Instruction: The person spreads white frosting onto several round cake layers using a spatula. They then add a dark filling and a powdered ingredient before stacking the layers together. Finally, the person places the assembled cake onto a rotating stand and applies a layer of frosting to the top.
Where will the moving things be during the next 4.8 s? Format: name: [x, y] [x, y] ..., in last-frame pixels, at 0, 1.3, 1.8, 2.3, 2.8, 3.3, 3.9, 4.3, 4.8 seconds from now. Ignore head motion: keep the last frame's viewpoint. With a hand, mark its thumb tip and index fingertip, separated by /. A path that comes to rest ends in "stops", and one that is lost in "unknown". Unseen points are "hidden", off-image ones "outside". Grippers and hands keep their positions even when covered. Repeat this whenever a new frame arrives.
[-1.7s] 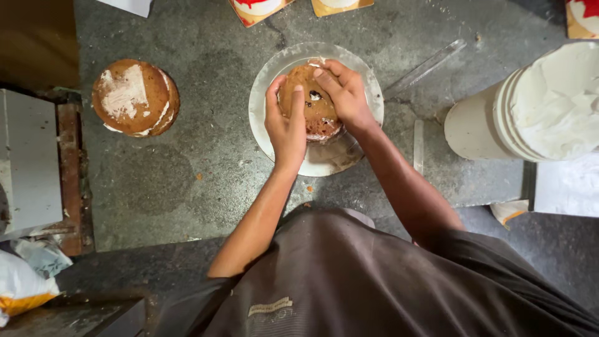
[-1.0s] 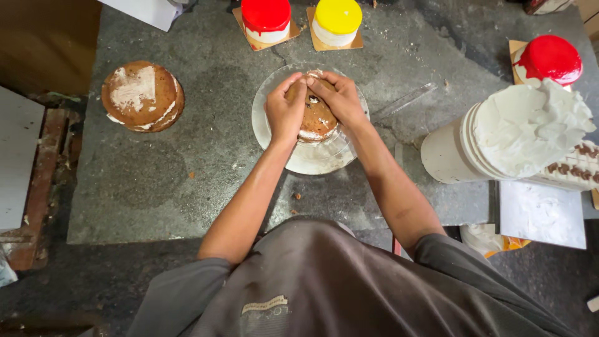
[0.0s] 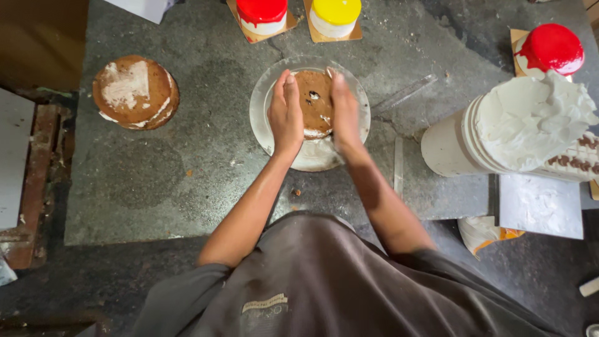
layered sponge cake: [314, 103] [313, 109] [313, 106] [315, 103] [321, 102] [330, 88] [331, 80] [326, 73] [329, 69]
left hand: [290, 79]/[286, 71] [314, 130]/[287, 89] [314, 129]/[282, 85] [302, 130]/[296, 114] [306, 126]/[305, 109] [308, 67]/[301, 56] [318, 65]/[308, 51] [320, 70]/[305, 53] [317, 68]/[299, 55]
right hand: [348, 73]/[330, 70] [336, 117]/[339, 97] [335, 117]/[337, 106] [352, 126]/[349, 117] [395, 175]/[389, 170] [395, 133]/[386, 123] [374, 78]/[356, 71] [367, 64]/[346, 62] [368, 66]/[345, 62]

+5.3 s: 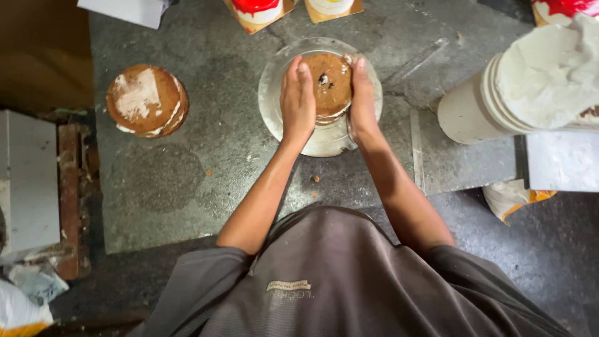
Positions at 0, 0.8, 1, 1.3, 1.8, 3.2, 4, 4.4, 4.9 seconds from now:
layered sponge cake: [327, 88] [345, 85] stops
long metal icing spatula: [418, 170] [418, 170] [412, 177] [403, 185] [456, 198] [412, 112] outside outside outside
left hand: [300, 68]/[297, 56] [196, 102]/[201, 88] [221, 126]/[230, 116] [247, 150]/[255, 140] [308, 171]/[319, 168] [269, 125]/[290, 120] [265, 150]/[266, 155] [332, 160]/[339, 161] [451, 140]/[453, 146]
right hand: [368, 63]/[346, 61] [453, 129]/[449, 123] [405, 193]/[417, 176] [391, 206]/[408, 184] [451, 213]/[448, 206] [437, 127]/[434, 119] outside outside outside

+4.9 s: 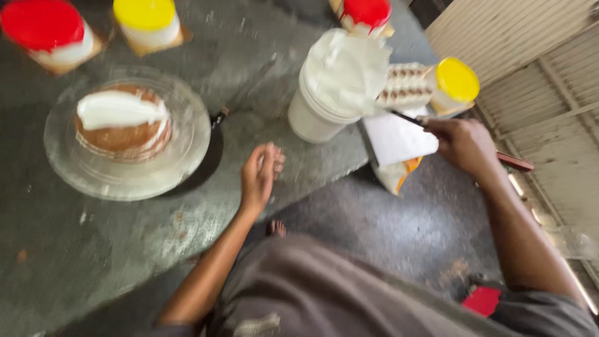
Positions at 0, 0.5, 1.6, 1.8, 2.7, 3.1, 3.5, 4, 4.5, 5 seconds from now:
layered sponge cake: [124, 122] [124, 122] [124, 122] [124, 122] [124, 122] [124, 122] [124, 122] [67, 132] [70, 133] [106, 137]
round metal cake turntable: [127, 134] [127, 134] [127, 134] [127, 134] [127, 134] [127, 134] [127, 134] [127, 134] [127, 134] [124, 152]
long metal icing spatula: [421, 123] [390, 125] [278, 122] [203, 120] [400, 88] [369, 119] [221, 76] [188, 112] [180, 132] [197, 130]
left hand: [272, 150]/[280, 154] [286, 148]/[288, 146] [242, 156]/[246, 152] [222, 173]/[228, 169] [297, 124]/[295, 124] [278, 144]/[277, 142] [151, 184]/[151, 180] [127, 163]/[55, 144] [115, 168]/[24, 154] [68, 195]/[85, 202]
right hand: [427, 135]/[420, 125] [396, 149]/[389, 143] [310, 147]/[300, 146] [241, 142]/[234, 134] [420, 106]/[399, 94] [385, 131]/[377, 130] [253, 119]/[247, 103] [208, 139]/[206, 123] [197, 150]/[196, 144] [209, 150]/[208, 144]

